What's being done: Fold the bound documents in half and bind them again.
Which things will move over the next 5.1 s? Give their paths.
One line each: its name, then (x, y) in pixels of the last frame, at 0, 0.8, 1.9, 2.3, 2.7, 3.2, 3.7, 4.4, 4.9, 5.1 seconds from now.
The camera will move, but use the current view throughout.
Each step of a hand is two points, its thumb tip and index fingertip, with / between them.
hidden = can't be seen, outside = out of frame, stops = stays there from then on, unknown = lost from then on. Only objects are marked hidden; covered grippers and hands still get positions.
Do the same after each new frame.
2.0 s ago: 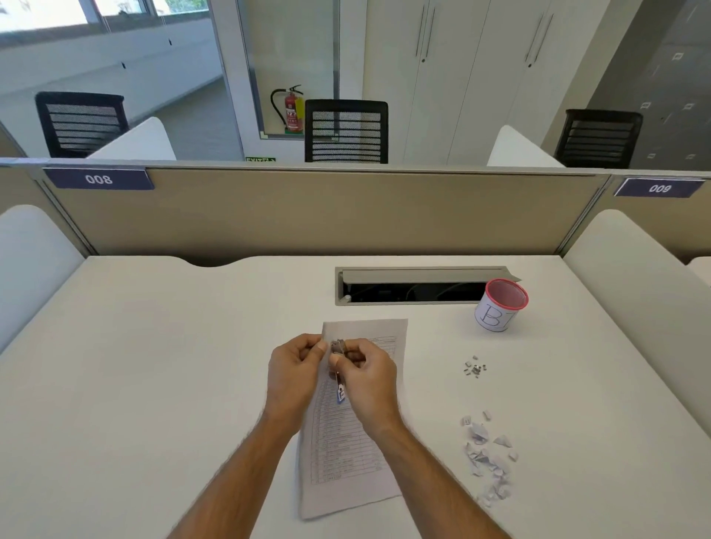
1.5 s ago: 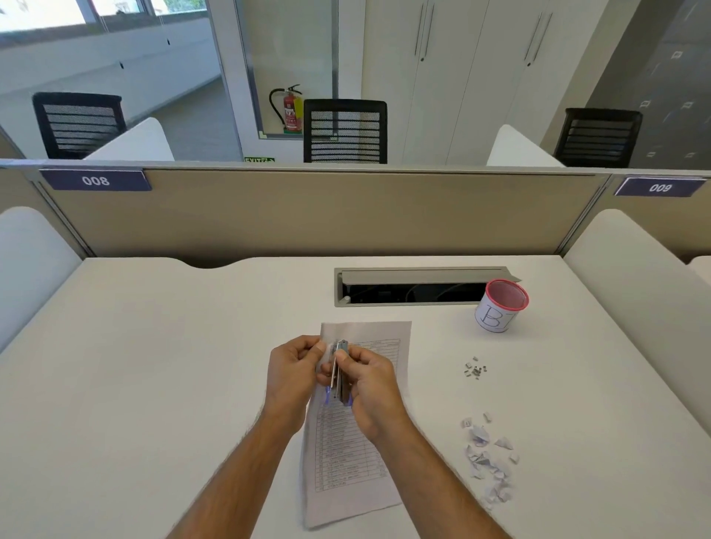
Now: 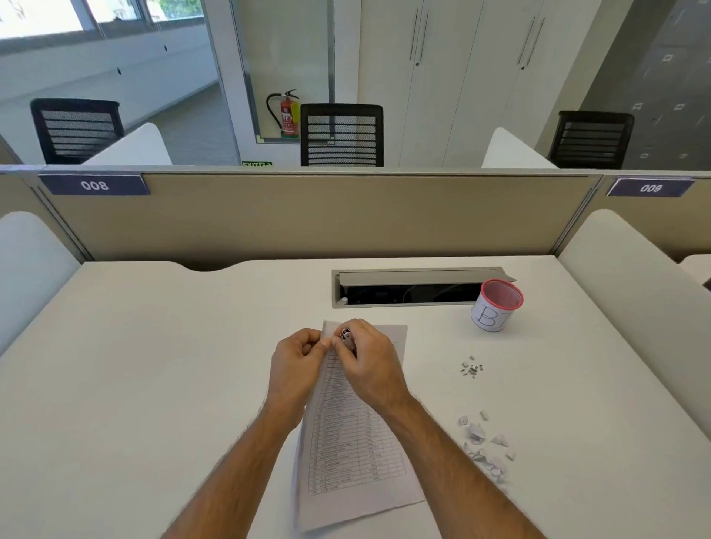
stack of printed documents: (355, 426) (349, 427) (347, 432) (340, 431) (338, 434) (336, 434) (340, 430) (343, 420) (351, 428) (354, 434)
small silver and blue stapler: (348, 339) (351, 342) (350, 415) (359, 417) (365, 426) (359, 429) (403, 325) (417, 334) stops
left hand: (328, 336)/(337, 343) (331, 337)/(338, 353) (312, 345)/(319, 361) (293, 358)/(300, 369) (291, 365)/(297, 372) (291, 364)/(297, 368) (293, 364)/(299, 363) (305, 348)/(311, 355) (317, 350)/(325, 358) (322, 352)/(329, 358)
right hand: (334, 334)/(335, 339) (336, 335)/(336, 340) (334, 341)/(338, 343) (365, 343)/(366, 357) (383, 360)/(377, 372) (374, 428)/(351, 414) (408, 333)/(411, 331) (354, 346)/(356, 330) (327, 347)/(322, 347) (328, 347)/(325, 351)

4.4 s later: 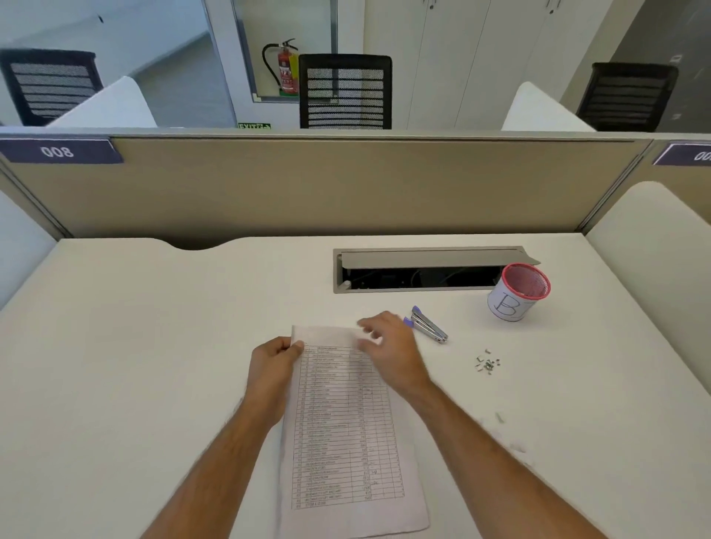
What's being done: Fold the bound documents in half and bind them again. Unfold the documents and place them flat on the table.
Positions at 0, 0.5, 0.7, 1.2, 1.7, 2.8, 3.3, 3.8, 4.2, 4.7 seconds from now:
stack of printed documents: (344, 426) (353, 440) (358, 447) (360, 441) (358, 422) (355, 412) (358, 426) (364, 426) (357, 412) (353, 347)
left hand: (302, 345)/(309, 352) (315, 350)/(325, 358) (321, 353)/(329, 359) (320, 351)/(327, 355) (307, 343)/(314, 347) (310, 333)/(317, 337) (322, 338)/(325, 348) (332, 338)/(326, 349) (304, 335)/(308, 336) (271, 313)/(275, 306)
right hand: (358, 342)/(360, 323) (327, 347)/(320, 348) (328, 348)/(324, 352) (342, 351)/(340, 360) (432, 295)/(424, 299) (548, 288)/(548, 289) (447, 310)/(435, 313) (367, 344)/(415, 310) (391, 375)/(395, 351) (405, 322)/(412, 307)

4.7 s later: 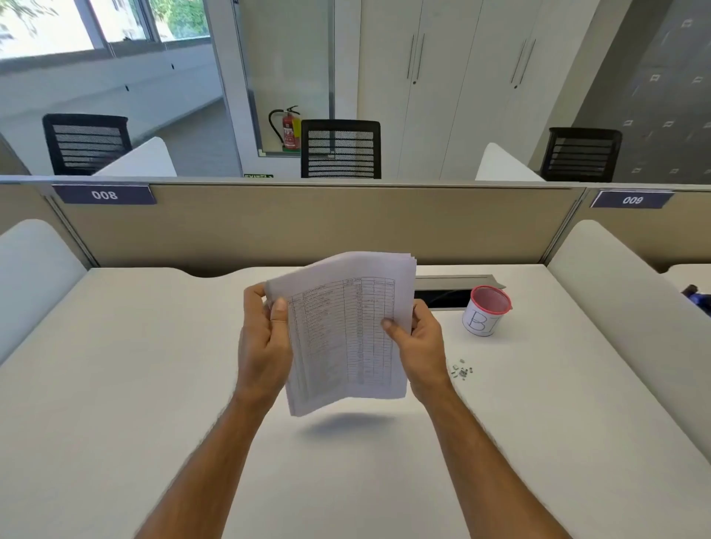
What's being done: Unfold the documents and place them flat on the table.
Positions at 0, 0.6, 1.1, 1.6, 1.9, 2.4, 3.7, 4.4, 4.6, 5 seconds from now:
stack of printed documents: (342, 333) (343, 348) (350, 368) (357, 352) (348, 352) (352, 317) (334, 399) (326, 413) (335, 418) (344, 423)
small silver and blue stapler: (409, 335) (409, 335) (409, 335) hidden hidden hidden (399, 333) (402, 343) (389, 308) (345, 313)
left hand: (282, 301)/(285, 297) (288, 333)/(288, 331) (294, 377)/(294, 361) (299, 370)/(297, 357) (307, 359)/(295, 355) (300, 320)/(306, 321) (299, 350)/(308, 346) (295, 362)/(304, 360) (302, 367)/(311, 364) (316, 366)/(326, 365)
right hand: (383, 319)/(389, 307) (389, 328)/(373, 318) (360, 338)/(351, 334) (366, 318)/(359, 313) (372, 318)/(363, 321) (385, 329)/(386, 314) (401, 326)/(414, 336) (405, 346)/(407, 332) (387, 307)/(407, 291) (347, 300)/(351, 286)

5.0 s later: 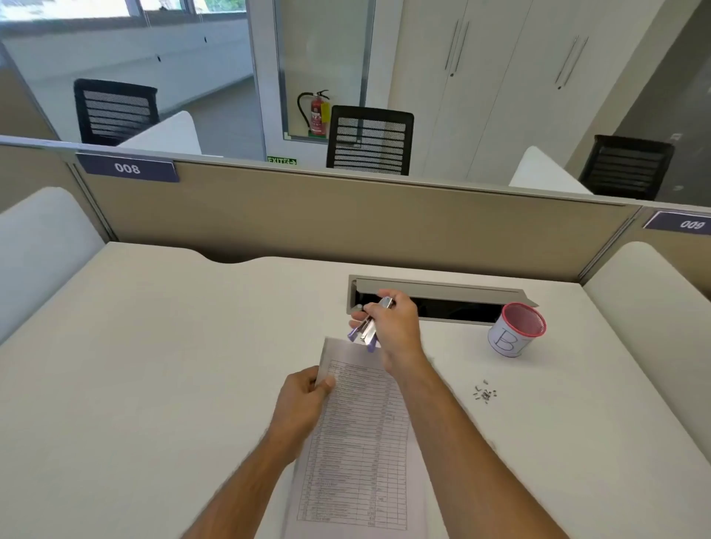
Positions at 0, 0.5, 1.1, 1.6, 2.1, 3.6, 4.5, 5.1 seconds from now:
stack of printed documents: (359, 442) (362, 452) (370, 460) (375, 466) (377, 459) (371, 450) (351, 417) (352, 406)
small silver and blue stapler: (370, 322) (358, 323) (368, 312) (370, 312) hidden (373, 298) (441, 321) (432, 327)
left hand: (333, 376)/(344, 375) (337, 379)/(350, 384) (350, 381)/(361, 391) (353, 383)/(365, 396) (356, 380)/(367, 395) (354, 375)/(364, 391) (322, 356)/(332, 357) (322, 347)/(332, 347)
right hand: (373, 308)/(378, 293) (368, 301)/(366, 293) (361, 297)/(356, 321) (369, 297)/(362, 323) (369, 290)/(360, 316) (366, 282)/(361, 306) (444, 324)/(441, 323) (439, 332)/(435, 329)

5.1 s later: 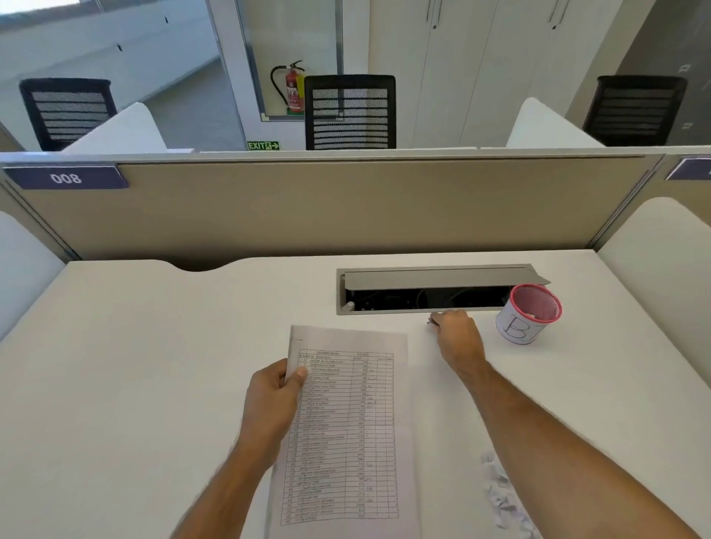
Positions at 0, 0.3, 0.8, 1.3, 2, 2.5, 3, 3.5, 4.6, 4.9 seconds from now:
stack of printed documents: (344, 433) (347, 434) (347, 437) (345, 373) (350, 396) (341, 428) (343, 420) (361, 352) (301, 325) (286, 326)
small silver and blue stapler: (432, 321) (430, 328) (451, 333) stops
left hand: (303, 368)/(315, 366) (308, 368)/(319, 368) (325, 355)/(340, 347) (368, 397)/(343, 346) (374, 409)/(362, 357) (397, 441)/(382, 380) (420, 450)/(384, 392) (334, 424)/(332, 378) (255, 379)/(256, 365) (232, 368)/(232, 355)
right hand: (441, 325)/(436, 321) (438, 331)/(435, 332) (330, 336)/(324, 337) (368, 344)/(351, 338) (402, 338)/(370, 349) (394, 354)/(376, 331) (412, 345)/(384, 344) (394, 311)/(368, 306) (342, 374)/(332, 360) (322, 362)/(317, 351)

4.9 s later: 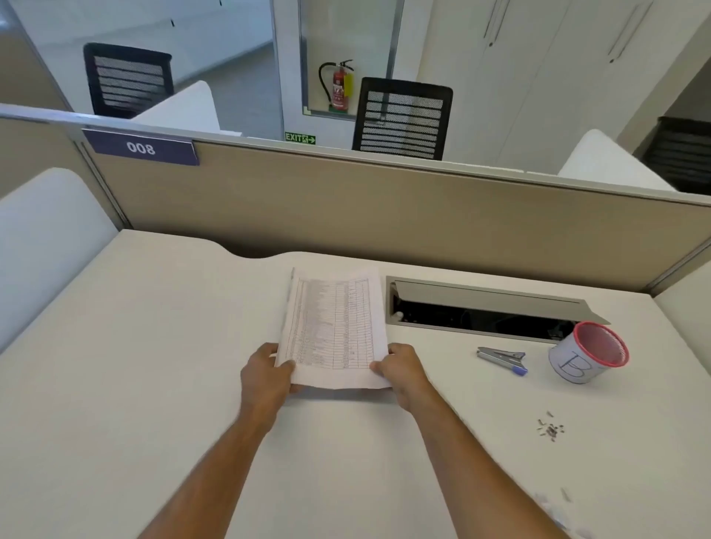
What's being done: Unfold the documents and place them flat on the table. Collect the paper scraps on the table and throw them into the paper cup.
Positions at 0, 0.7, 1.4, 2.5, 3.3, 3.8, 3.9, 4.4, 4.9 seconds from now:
stack of printed documents: (336, 328) (336, 307) stops
bunch of torn white paper scraps: (558, 511) (558, 511) (558, 511) (549, 528) (544, 513) (550, 511) (561, 503) (627, 398) (585, 334)
left hand: (285, 364)/(286, 350) (280, 347)/(277, 332) (327, 375)/(334, 375) (520, 531)/(512, 489) (546, 524)/(543, 484) (537, 514)/(545, 485) (529, 500)/(542, 475) (537, 453)/(559, 441) (548, 407)/(555, 400)
right hand: (373, 371)/(369, 358) (383, 353)/(377, 348) (394, 372)/(393, 366) outside/(597, 532) outside/(554, 497) outside (584, 536)/(573, 532) (633, 405)/(654, 407) (595, 337)/(591, 336)

